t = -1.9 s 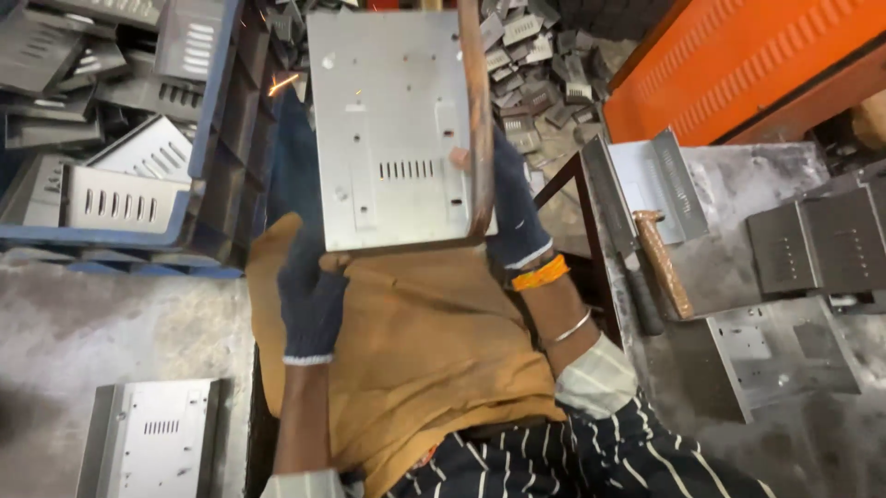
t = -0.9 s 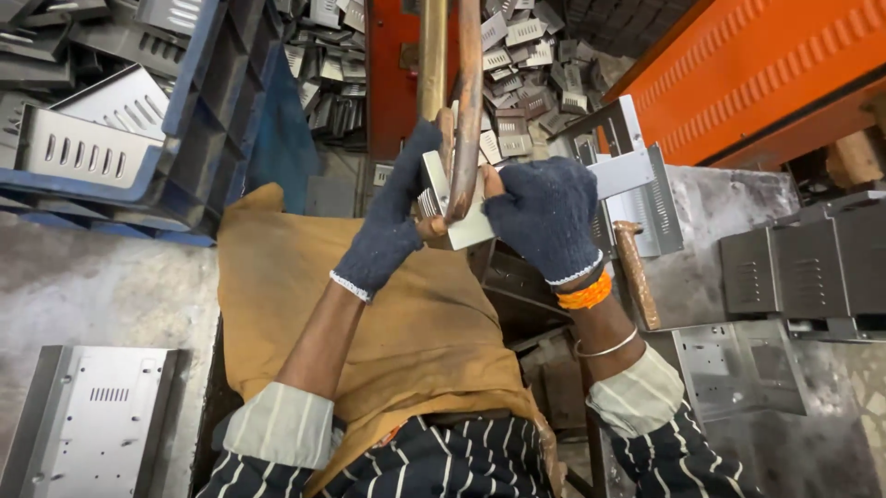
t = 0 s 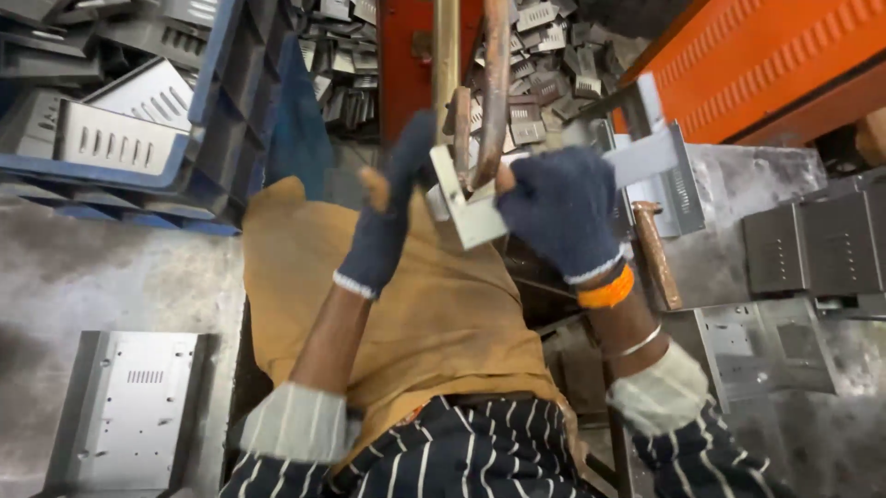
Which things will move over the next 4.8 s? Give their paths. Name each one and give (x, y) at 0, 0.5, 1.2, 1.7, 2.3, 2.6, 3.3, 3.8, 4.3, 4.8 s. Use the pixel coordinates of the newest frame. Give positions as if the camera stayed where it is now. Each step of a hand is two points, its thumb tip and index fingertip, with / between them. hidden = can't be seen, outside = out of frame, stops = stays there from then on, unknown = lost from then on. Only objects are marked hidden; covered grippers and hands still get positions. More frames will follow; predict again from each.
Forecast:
bent sheet-metal chassis: (561, 180) (377, 213) (390, 119) (410, 105) (512, 279) (837, 342) (737, 291) stops
bent sheet-metal chassis: (134, 408) (134, 408) (134, 408) (134, 408) (134, 408) (133, 407) (129, 406) (127, 405) (203, 334) (356, 214)
small louvered metal panel: (118, 141) (118, 141) (118, 141) (118, 141) (118, 141) (118, 141) (118, 141) (118, 141) (118, 141) (114, 106)
left hand: (366, 175)/(431, 127) (453, 197)/(413, 224) (451, 150)/(435, 140) (474, 119)/(455, 113) (588, 293)/(561, 312) (731, 399)/(763, 391) (577, 288)/(621, 274) (214, 376)/(196, 381) (252, 358)/(242, 325) (183, 83)/(163, 103)
right hand: (501, 179)/(525, 196) (549, 200)/(546, 176) (480, 191)/(502, 119) (530, 125)/(524, 82) (617, 240)/(581, 259) outside/(851, 367) (683, 285)/(680, 292) (312, 344)/(321, 336) (262, 332)/(207, 300) (399, 264)/(422, 232)

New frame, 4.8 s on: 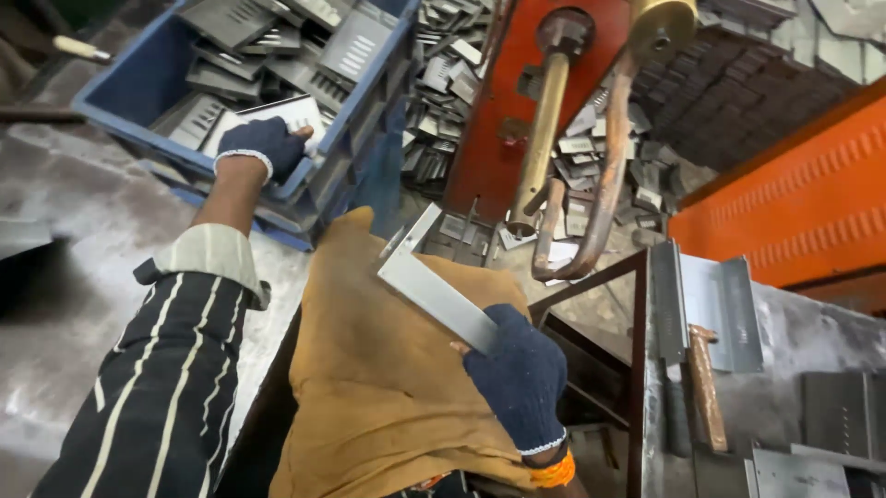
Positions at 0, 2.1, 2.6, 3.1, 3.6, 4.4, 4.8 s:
bent sheet-metal chassis: (440, 290) (623, 256) (609, 271) (614, 272) (626, 234) (632, 202) (636, 198)
small louvered metal panel: (249, 134) (477, 282) (491, 292) (503, 282) (518, 244) (526, 205) (526, 201)
left hand: (311, 130)/(288, 140) (507, 280)/(512, 271) (475, 262)/(505, 277) (493, 267)/(513, 265) (547, 300)/(498, 214) (555, 257)/(503, 185) (553, 254)/(504, 183)
right hand: (458, 344)/(488, 319) (629, 312)/(612, 285) (585, 330)/(592, 309) (588, 335)/(609, 308) (596, 300)/(598, 277) (613, 250)/(610, 226) (610, 248)/(619, 223)

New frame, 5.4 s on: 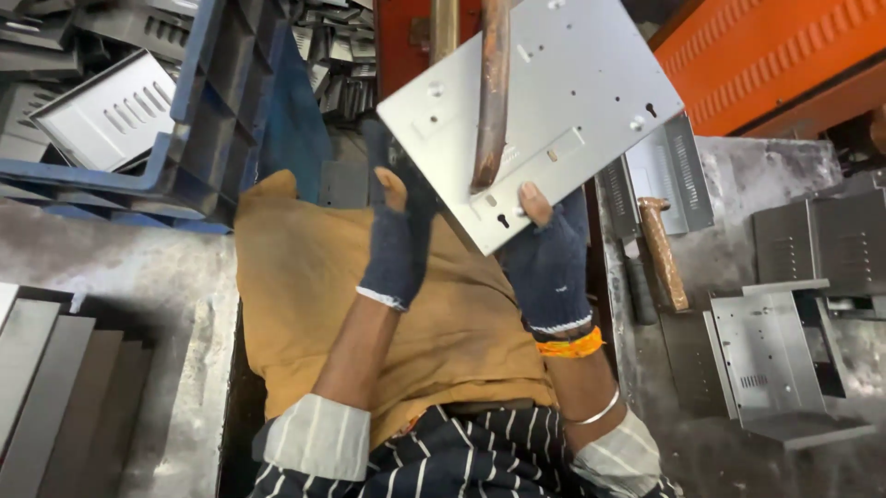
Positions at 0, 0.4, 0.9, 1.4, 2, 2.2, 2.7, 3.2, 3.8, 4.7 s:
bent sheet-metal chassis: (530, 113) (527, 146) (542, 116) (550, 111) (544, 99) (534, 87) (508, 89) (461, 88) (467, 86) (571, 167)
small louvered metal panel: (463, 200) (493, 250) (510, 228) (511, 226) hidden hidden hidden hidden (446, 216) (453, 182)
left hand: (382, 169)/(380, 125) (421, 203)/(435, 155) (440, 191)/(460, 161) (439, 190)/(458, 166) (505, 225)/(469, 160) (506, 215)/(468, 159) (465, 209)/(419, 141) (400, 223)/(370, 146) (386, 208)/(373, 159) (464, 214)/(443, 108)
right hand: (530, 189)/(538, 148) (581, 184)/(561, 161) (591, 153)/(579, 121) (592, 152)/(586, 111) (605, 124)/(584, 94) (597, 109)/(575, 82) (571, 110)/(555, 79) (521, 118)/(510, 86) (539, 135)/(523, 108) (509, 166)/(534, 186)

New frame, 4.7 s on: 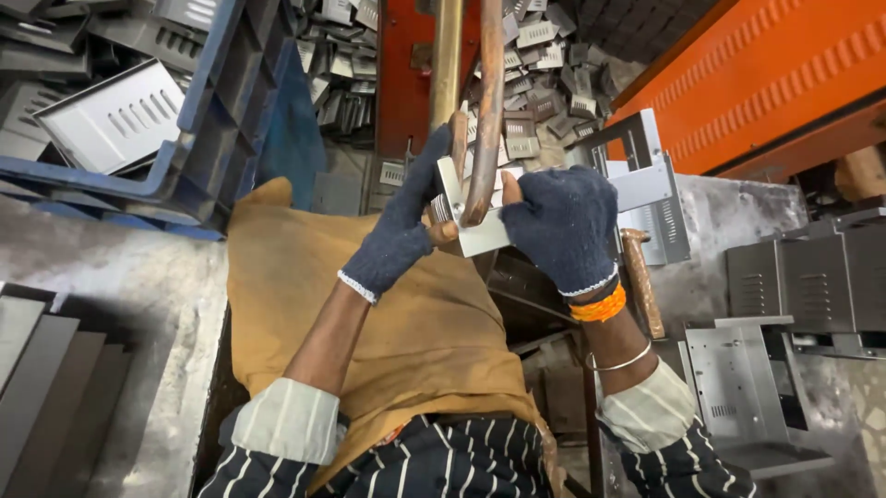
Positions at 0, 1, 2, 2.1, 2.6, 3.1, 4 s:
bent sheet-metal chassis: (561, 194) (542, 242) (377, 254) (368, 211) (372, 157) (377, 151) (387, 207)
small louvered metal panel: (450, 201) (433, 245) (299, 180) (292, 119) (294, 55) (304, 50) (316, 110)
left hand: (460, 231)/(444, 131) (355, 206)/(409, 169) (424, 224)/(392, 254) (438, 200)/(410, 217) (434, 160)/(411, 161) (431, 173)/(416, 162) (447, 214)/(428, 212)
right hand: (503, 189)/(526, 209) (489, 225)/(507, 246) (540, 257)/(549, 226) (506, 256)/(517, 203) (465, 228)/(497, 155) (465, 229)/(494, 160) (488, 269)/(523, 187)

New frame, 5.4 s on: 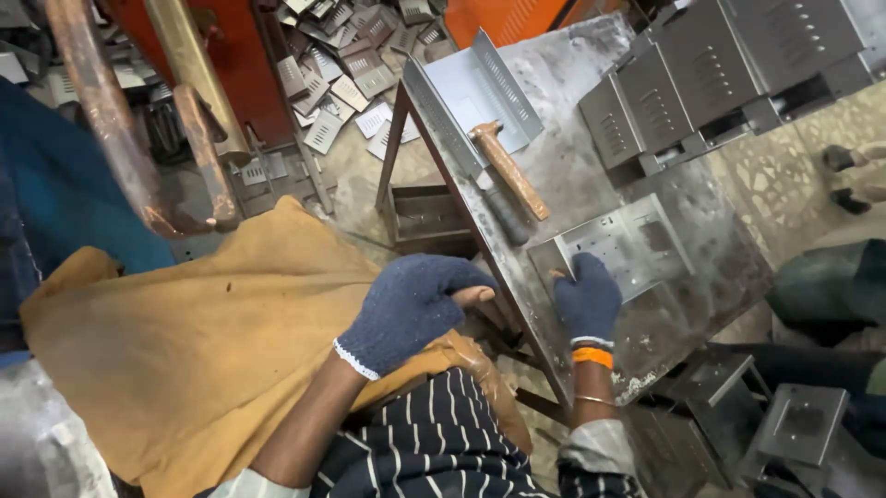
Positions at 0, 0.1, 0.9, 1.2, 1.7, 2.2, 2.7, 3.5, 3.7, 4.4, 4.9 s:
small louvered metal panel: outside outside outside outside outside outside outside outside outside (106, 274) (192, 257)
bent sheet-metal chassis: hidden hidden outside outside outside outside outside outside outside (126, 162) (157, 186)
left hand: (488, 292)/(484, 278) (483, 285)/(485, 272) outside outside outside outside outside outside outside (31, 271)/(78, 243) (132, 250)/(204, 244)
right hand: (554, 267)/(574, 262) (560, 258)/(579, 253) (134, 405)/(84, 419) (111, 485)/(49, 475) (97, 468)/(49, 462) outside (170, 356)/(169, 329) (109, 361)/(135, 316) (78, 309)/(107, 253) (253, 177)/(253, 134) (265, 246)/(271, 197)

